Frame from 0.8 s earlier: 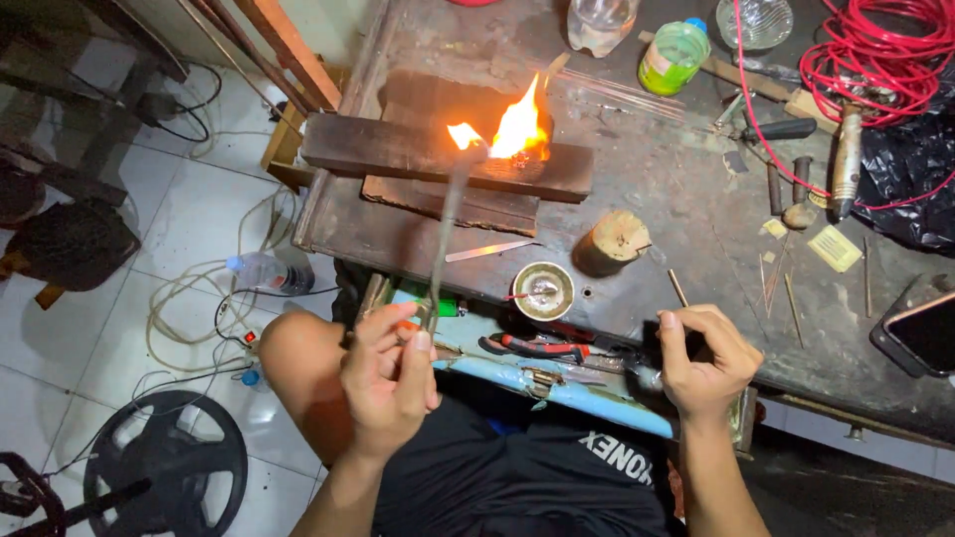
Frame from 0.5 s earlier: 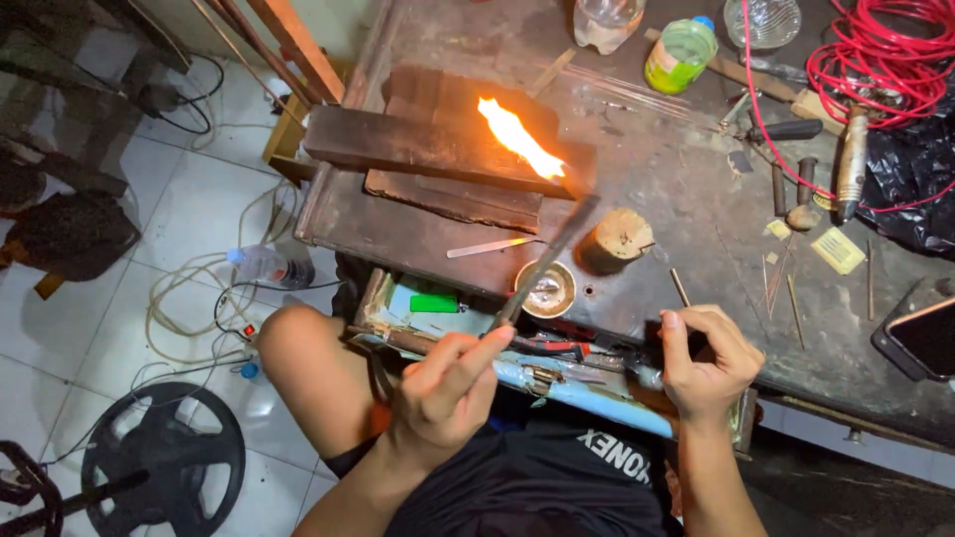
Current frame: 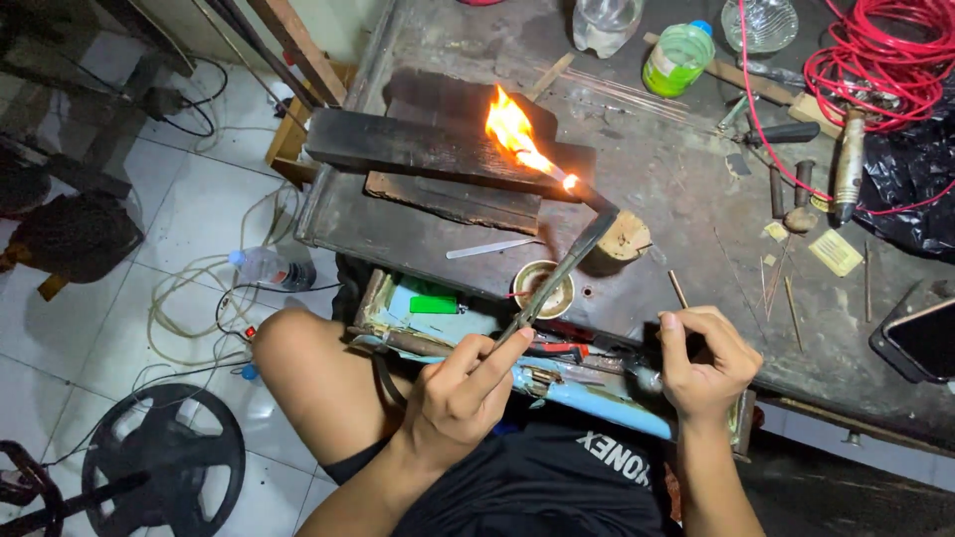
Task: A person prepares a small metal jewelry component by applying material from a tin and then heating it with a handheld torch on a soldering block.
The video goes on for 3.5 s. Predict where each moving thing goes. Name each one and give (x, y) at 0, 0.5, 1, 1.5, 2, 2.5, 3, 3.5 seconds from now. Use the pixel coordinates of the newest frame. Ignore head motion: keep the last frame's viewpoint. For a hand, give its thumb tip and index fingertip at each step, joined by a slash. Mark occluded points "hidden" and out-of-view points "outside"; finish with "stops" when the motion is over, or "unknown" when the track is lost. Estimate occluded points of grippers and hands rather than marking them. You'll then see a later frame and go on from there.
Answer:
handheld metal gas torch: (551, 282) (456, 250) (416, 253) (462, 260) (543, 280) (536, 277) stops
left hand: (499, 353)/(528, 333) (431, 327)/(429, 290) (401, 320)/(391, 282) (436, 341)/(434, 312) (490, 351)/(521, 332) (486, 349)/(518, 327) (478, 344)/(512, 326) (479, 344)/(510, 326)

